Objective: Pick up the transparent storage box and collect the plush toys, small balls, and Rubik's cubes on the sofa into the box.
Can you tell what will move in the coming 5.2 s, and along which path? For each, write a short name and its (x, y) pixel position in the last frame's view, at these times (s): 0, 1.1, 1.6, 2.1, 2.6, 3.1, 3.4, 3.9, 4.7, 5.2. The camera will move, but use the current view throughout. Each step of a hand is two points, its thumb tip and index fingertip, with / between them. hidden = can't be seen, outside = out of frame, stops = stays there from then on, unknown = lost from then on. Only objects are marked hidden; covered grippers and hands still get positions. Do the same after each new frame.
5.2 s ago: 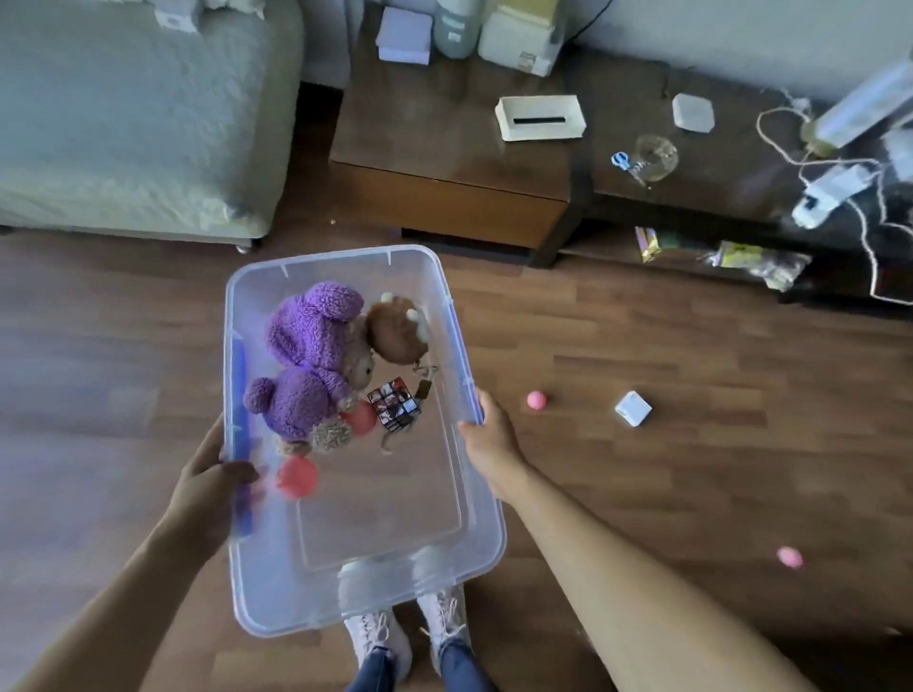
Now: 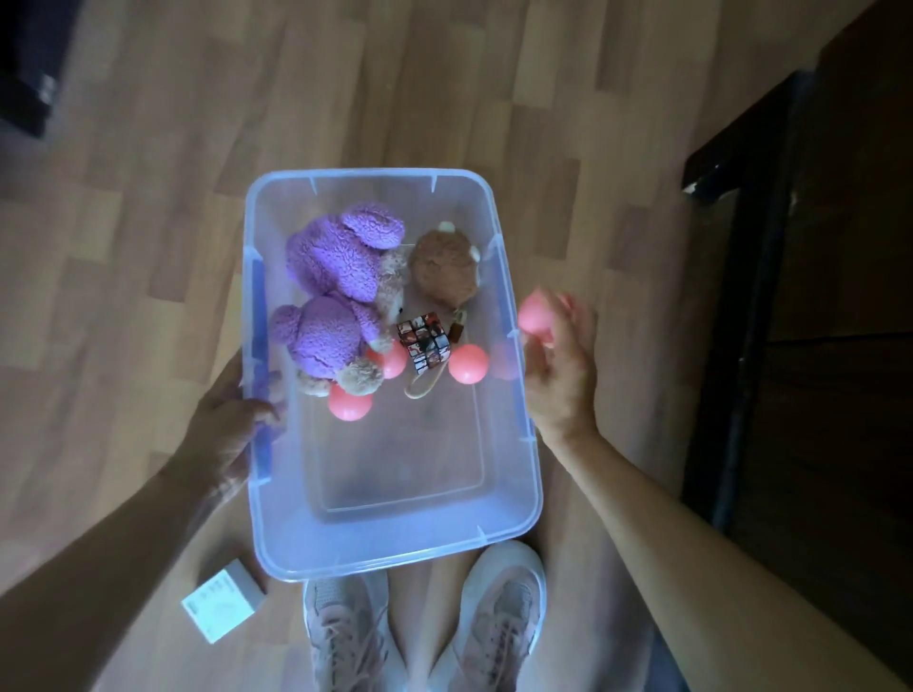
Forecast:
transparent storage box: (392, 378) hidden hidden hidden hidden hidden hidden outside outside outside
pink ball: (538, 314) hidden hidden hidden hidden hidden hidden outside outside outside
pink ball: (468, 364) hidden hidden hidden hidden hidden hidden outside outside outside

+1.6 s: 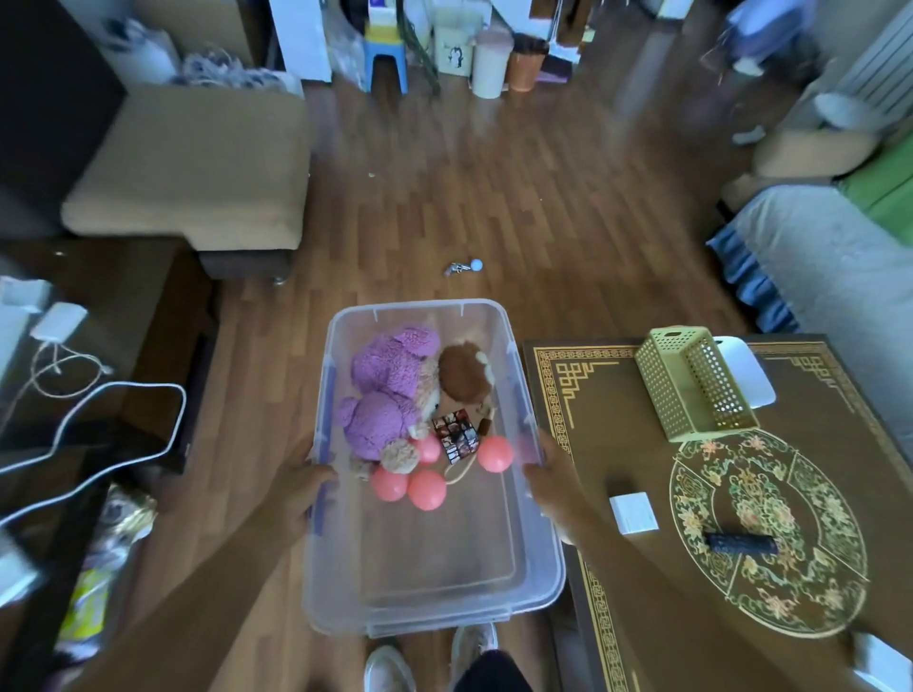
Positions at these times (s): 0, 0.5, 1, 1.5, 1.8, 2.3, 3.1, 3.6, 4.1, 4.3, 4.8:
transparent storage box: (432, 471) (450, 349) (466, 242) (478, 171) (510, 158) (537, 193) (521, 281) (520, 289) stops
pink ball: (427, 489) (430, 391) (451, 277) (468, 189) (495, 169) (527, 196) (509, 282) (505, 291) (499, 292) (496, 294) (496, 301)
pink ball: (495, 454) (490, 359) (510, 241) (512, 177) (539, 167) (556, 199) (529, 287) (527, 297) (523, 300) (521, 301) (519, 309)
silver toy revolver: (456, 267) (456, 267) hidden hidden hidden hidden (455, 268) (449, 282) (486, 309) (481, 315) (472, 317)
left hand: (334, 478)/(331, 449) (368, 349)/(371, 323) (397, 237)/(402, 222) (425, 155)/(430, 156) (466, 137)/(467, 144) (507, 177)/(510, 177) (461, 258)/(461, 252) (452, 268)/(455, 265) (485, 278)/(497, 280) (488, 271)/(500, 277) (472, 268)/(481, 267)
right hand: (523, 451)/(515, 431) (535, 362)/(530, 327) (533, 252)/(535, 233) (529, 191)/(535, 187) (546, 181)/(553, 177) (561, 214)/(565, 209) (523, 299)/(532, 292) (521, 306)/(529, 306) (521, 306)/(530, 309) (521, 303)/(529, 310) (521, 313)/(528, 316)

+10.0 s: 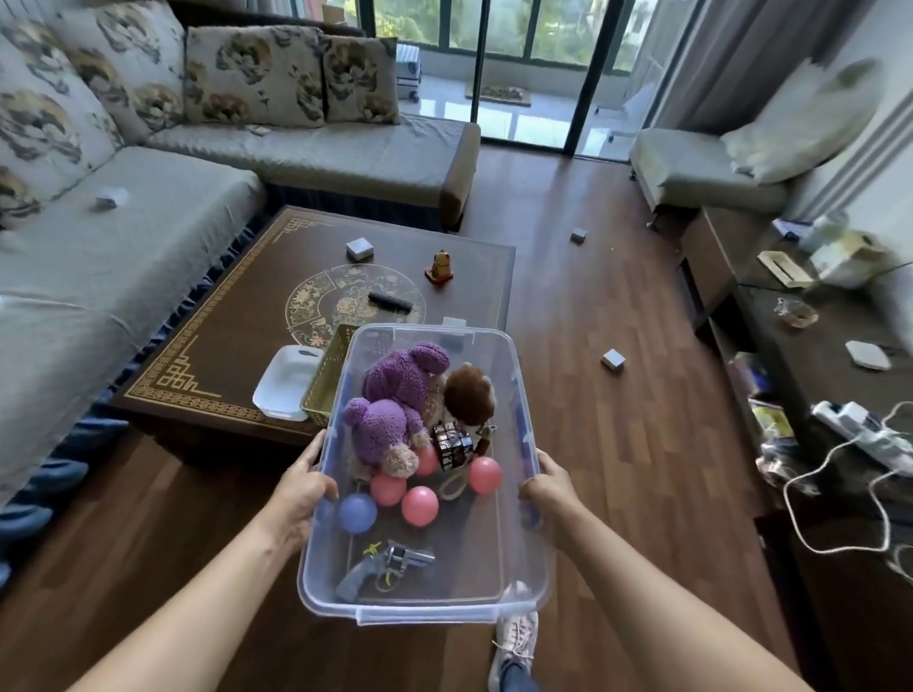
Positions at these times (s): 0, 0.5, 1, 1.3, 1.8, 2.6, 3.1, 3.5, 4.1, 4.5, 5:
transparent storage box: (428, 475) (532, 388) (541, 323) (528, 293) (521, 260) (509, 272) (504, 269) (499, 265) (502, 258) (495, 282) (483, 342)
pink ball: (419, 505) (524, 424) (534, 340) (523, 306) (517, 271) (506, 281) (504, 278) (500, 272) (495, 268) (491, 296) (473, 372)
pink ball: (484, 475) (575, 398) (583, 320) (565, 293) (549, 257) (533, 273) (532, 270) (529, 266) (533, 261) (535, 286) (526, 340)
silver toy revolver: (385, 564) (511, 448) (516, 362) (502, 325) (504, 284) (492, 290) (492, 288) (480, 284) (480, 283) (467, 314) (452, 383)
blue ball: (357, 512) (479, 418) (492, 342) (483, 309) (485, 276) (479, 280) (477, 278) (473, 275) (465, 269) (450, 299) (432, 369)
golden lucky cat figurine: (439, 267) (439, 267) (439, 267) (439, 267) (439, 267) (444, 265) (450, 226) (522, 266) (524, 270) (522, 299) (513, 359)
left hand: (333, 500)/(337, 431) (469, 399)/(462, 352) (488, 314)/(482, 283) (481, 279)/(478, 255) (483, 254)/(476, 232) (452, 263)/(447, 255) (455, 226)/(453, 218) (519, 262)/(527, 255) (468, 238)/(465, 215) (443, 275)/(440, 248) (423, 341)/(420, 312)
right hand: (526, 501)/(515, 452) (619, 397)/(606, 365) (612, 329)/(605, 306) (588, 300)/(584, 282) (568, 256)/(564, 245) (549, 267)/(546, 255) (545, 265)/(543, 254) (541, 261)/(540, 251) (548, 262)/(550, 247) (550, 297)/(553, 280) (544, 354)/(546, 332)

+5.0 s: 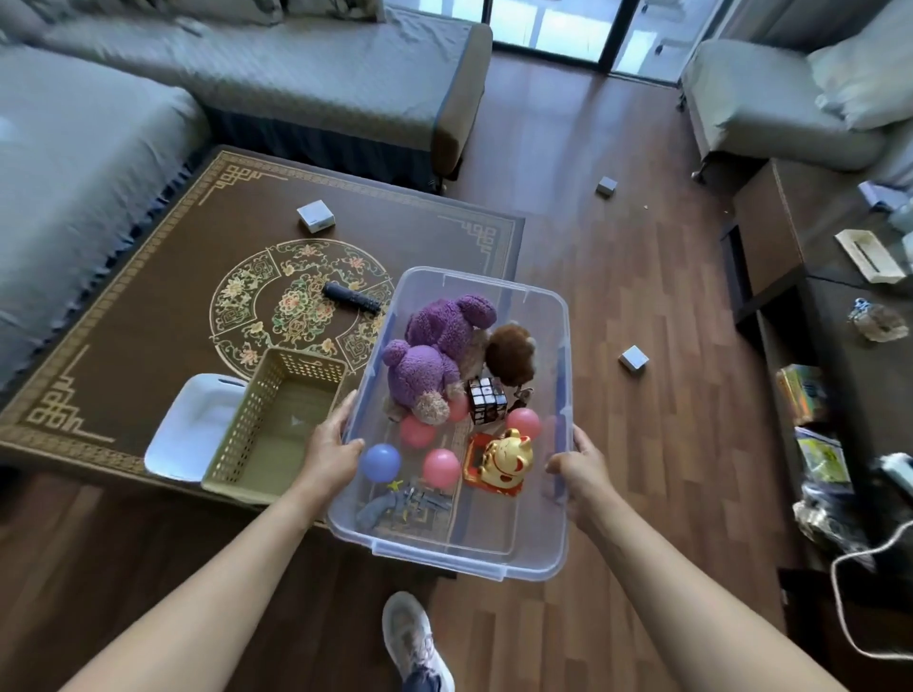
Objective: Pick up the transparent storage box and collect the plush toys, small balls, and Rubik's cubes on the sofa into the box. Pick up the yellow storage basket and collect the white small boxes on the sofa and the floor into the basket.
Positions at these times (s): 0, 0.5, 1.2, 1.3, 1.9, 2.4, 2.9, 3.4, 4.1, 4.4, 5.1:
transparent storage box: (458, 424) (414, 486) (410, 446) stops
pink ball: (441, 468) (411, 504) (407, 462) stops
pink ball: (524, 424) (476, 479) (461, 452) stops
silver toy revolver: (404, 502) (366, 555) (366, 508) stops
blue ball: (379, 464) (350, 506) (355, 470) stops
golden lucky cat figurine: (501, 461) (453, 515) (438, 479) stops
left hand: (358, 444)/(357, 389) (319, 507)/(320, 458) (326, 470)/(325, 432) (327, 469)/(326, 430) (328, 466)/(325, 428) (330, 461)/(320, 425) (295, 474)/(294, 437) outside outside outside (9, 565)/(33, 532)
right hand: (548, 472)/(556, 421) (494, 530)/(504, 481) (467, 490)/(482, 454) (466, 487)/(481, 452) (466, 479)/(482, 450) (469, 484)/(497, 460) (445, 517)/(482, 483) outside outside outside (193, 578)/(232, 546)

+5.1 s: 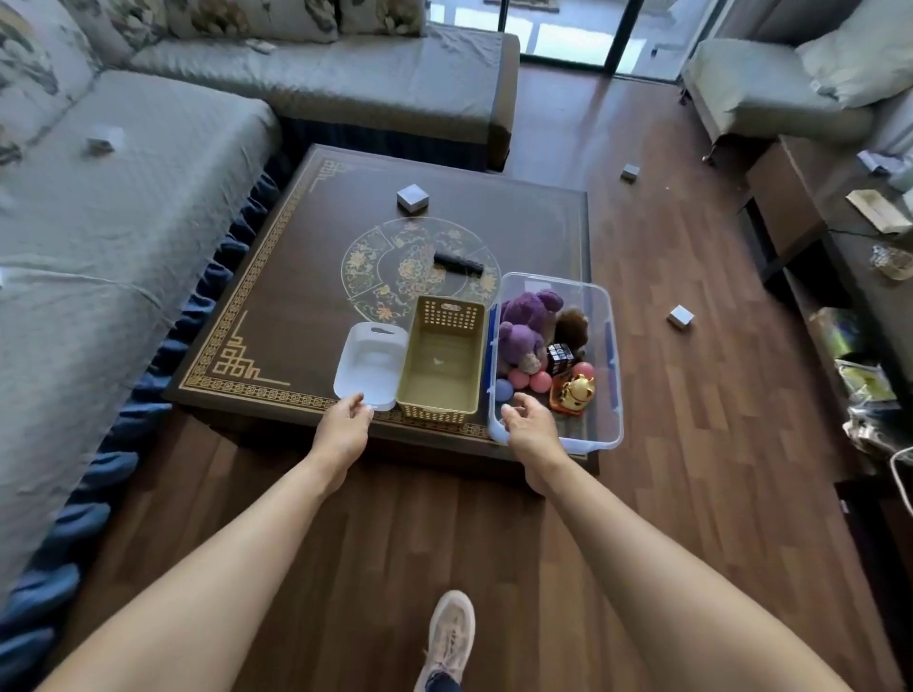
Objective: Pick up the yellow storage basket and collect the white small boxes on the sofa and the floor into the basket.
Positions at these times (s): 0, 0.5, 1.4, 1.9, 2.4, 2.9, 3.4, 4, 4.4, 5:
yellow storage basket: (442, 358) (442, 358) (436, 338) (403, 317) (340, 359) (153, 459) outside outside outside outside
left hand: (366, 404)/(359, 391) (394, 371)/(386, 363) (397, 363)/(404, 340) (358, 364)/(351, 321) (284, 438)/(245, 388) (62, 572)/(14, 509) outside outside outside outside
right hand: (503, 404)/(509, 393) (458, 404)/(460, 409) (454, 402)/(461, 388) (457, 379)/(452, 360) (379, 401)/(372, 372) (217, 497)/(183, 475) outside outside outside outside

